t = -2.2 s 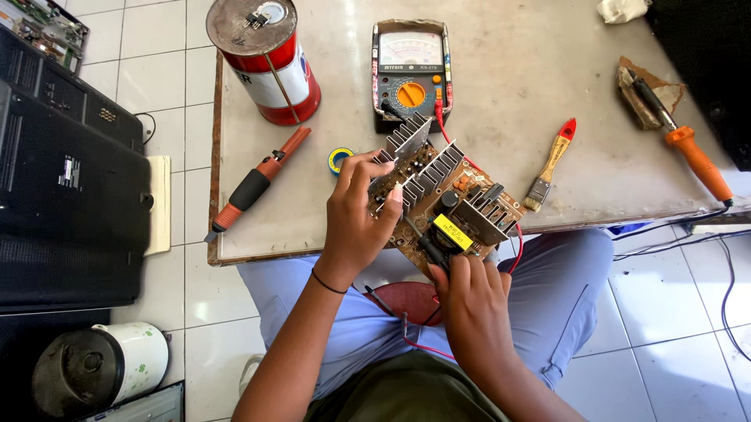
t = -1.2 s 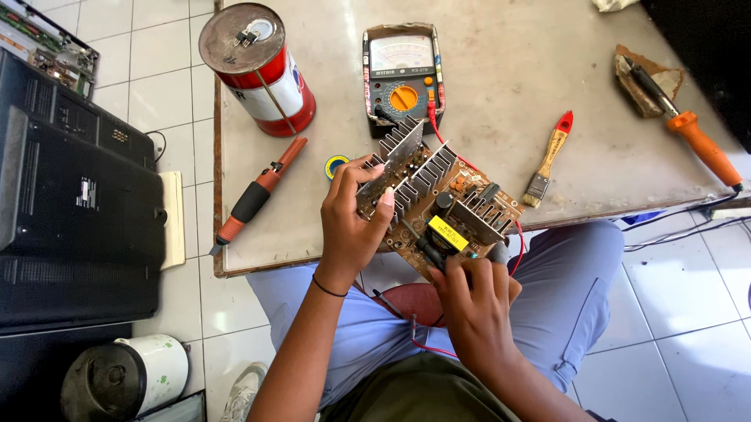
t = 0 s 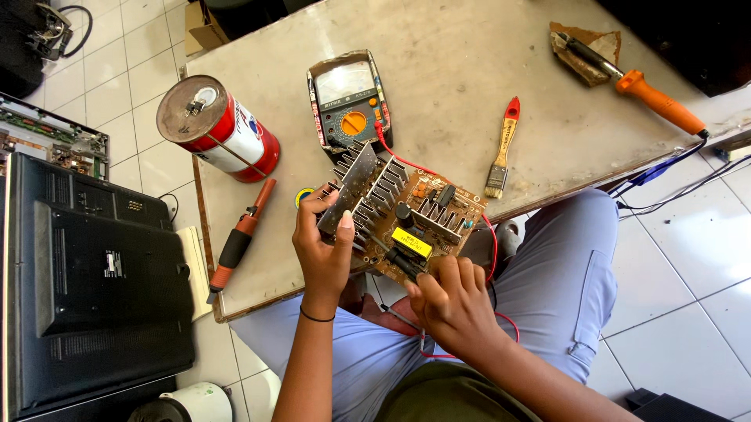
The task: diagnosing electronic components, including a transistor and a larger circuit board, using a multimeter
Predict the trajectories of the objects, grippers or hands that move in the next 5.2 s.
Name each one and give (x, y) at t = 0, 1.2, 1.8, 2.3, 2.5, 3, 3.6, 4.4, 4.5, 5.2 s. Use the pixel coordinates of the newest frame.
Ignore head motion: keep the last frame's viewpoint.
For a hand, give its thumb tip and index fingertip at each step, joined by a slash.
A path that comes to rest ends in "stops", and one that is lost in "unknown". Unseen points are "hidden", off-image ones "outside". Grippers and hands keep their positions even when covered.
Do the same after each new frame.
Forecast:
black-handled screwdriver: (399, 260) (399, 262) (397, 261) (397, 261) (396, 262) (398, 261) (393, 259) (392, 260) (390, 259) (461, 299)
left hand: (345, 216)/(337, 201) (343, 217)/(336, 201) (343, 218)/(334, 199) (342, 217)/(335, 199) (341, 218)/(333, 200) (349, 250)/(345, 227) (347, 243)/(350, 226) (347, 242)/(353, 231) (346, 242)/(353, 229) (359, 234)/(343, 214)
right hand: (413, 287)/(419, 283) (425, 296)/(413, 284) (425, 292)/(405, 283) (423, 287)/(407, 279) (404, 286)/(412, 274) (408, 288)/(405, 266) (402, 284)/(404, 264) (397, 278)/(406, 263) (395, 283)/(396, 268) (474, 311)/(480, 295)

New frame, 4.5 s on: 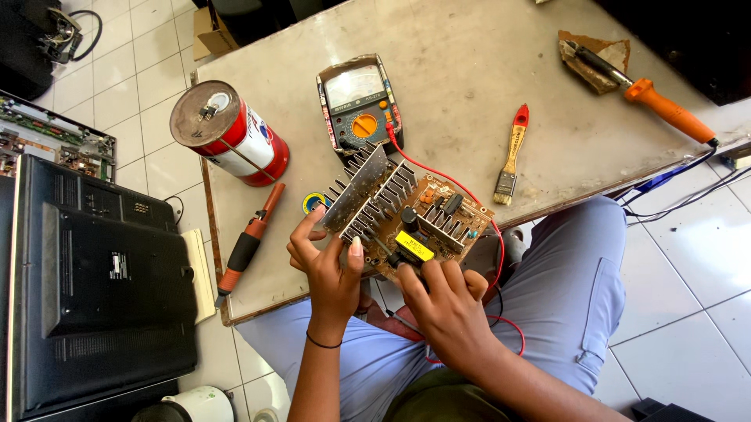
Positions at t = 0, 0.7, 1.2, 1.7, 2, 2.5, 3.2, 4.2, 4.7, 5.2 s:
brown circuit board with metal heatsinks: (406, 219) (405, 219) (406, 220) (383, 231) (382, 229) (385, 229) (371, 230) stops
black-handled screwdriver: (398, 263) (470, 303) (516, 209) (470, 234) (450, 219) (424, 223) (440, 227) (417, 216) stops
left hand: (355, 245)/(361, 233) (368, 237)/(351, 217) (399, 189)/(355, 155) (377, 204)/(356, 161) (379, 200)/(355, 157) (383, 200)/(357, 157) (373, 201)/(354, 154) (372, 195)/(352, 150) stops
right hand: (403, 286)/(404, 271) (484, 315)/(489, 299) (534, 216)/(537, 207) (483, 252)/(482, 236) (455, 230)/(450, 218) (435, 242)/(430, 234) (453, 228)/(451, 220) (430, 223)/(425, 209) (429, 224)/(423, 209) (420, 232)/(419, 221)

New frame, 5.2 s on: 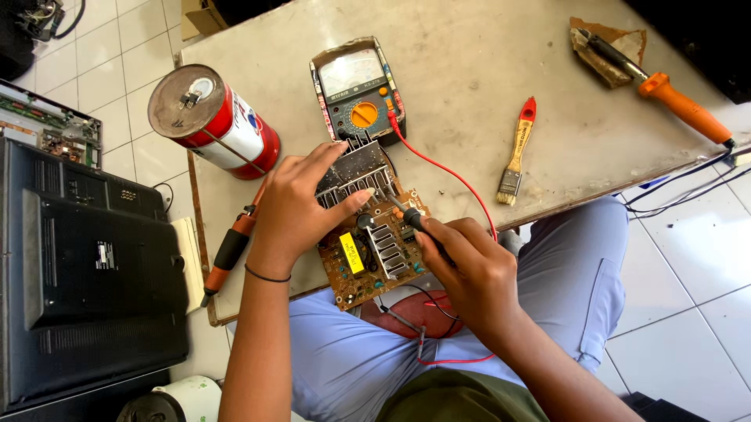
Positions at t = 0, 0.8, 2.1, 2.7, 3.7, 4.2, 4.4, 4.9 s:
black-handled screwdriver: (417, 220) (397, 219) (406, 224) (400, 220) (397, 223) (400, 219) stops
right hand: (420, 234)/(419, 222) (403, 233)/(398, 223) (430, 238)/(410, 220) (427, 233)/(411, 217) (426, 232)/(410, 219) (431, 222)/(413, 215) (425, 225)/(410, 216) (417, 237)/(426, 230)

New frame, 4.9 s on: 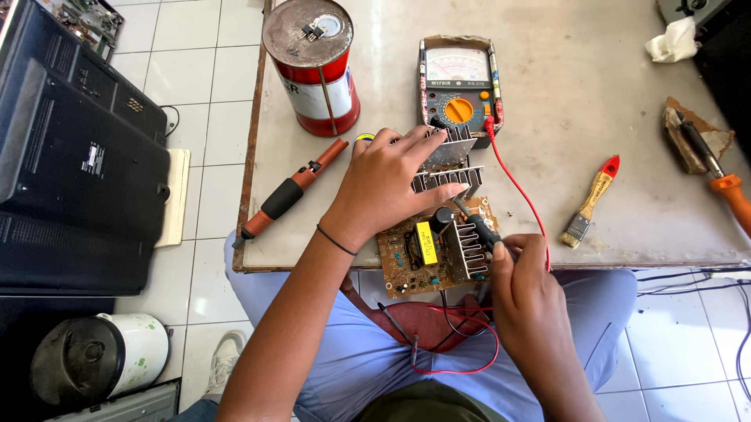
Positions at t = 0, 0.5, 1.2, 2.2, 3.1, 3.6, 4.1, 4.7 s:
left hand: (461, 191)/(445, 133) (459, 193)/(444, 136) (457, 190)/(441, 131) (458, 189)/(442, 136) (457, 190)/(441, 134) (459, 187)/(444, 134) (458, 188)/(446, 135) (444, 170)/(447, 138)
right hand: (499, 252)/(499, 248) (490, 248)/(504, 282) (486, 256)/(514, 270) (493, 249)/(519, 268) (512, 234)/(495, 267) (504, 234)/(488, 264) (487, 238)/(497, 274) (485, 242)/(503, 266)

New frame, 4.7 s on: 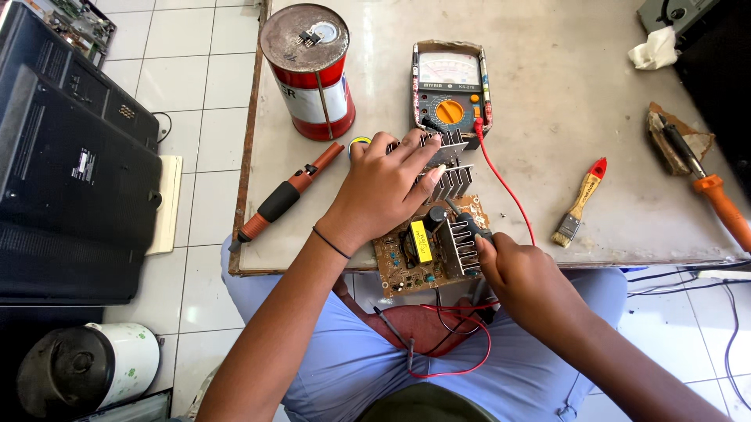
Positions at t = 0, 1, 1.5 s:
left hand: (436, 173)/(439, 142) (451, 192)/(437, 139) (445, 182)/(436, 142)
right hand: (477, 244)/(495, 267) (486, 263)/(500, 248) (494, 249)/(502, 238)

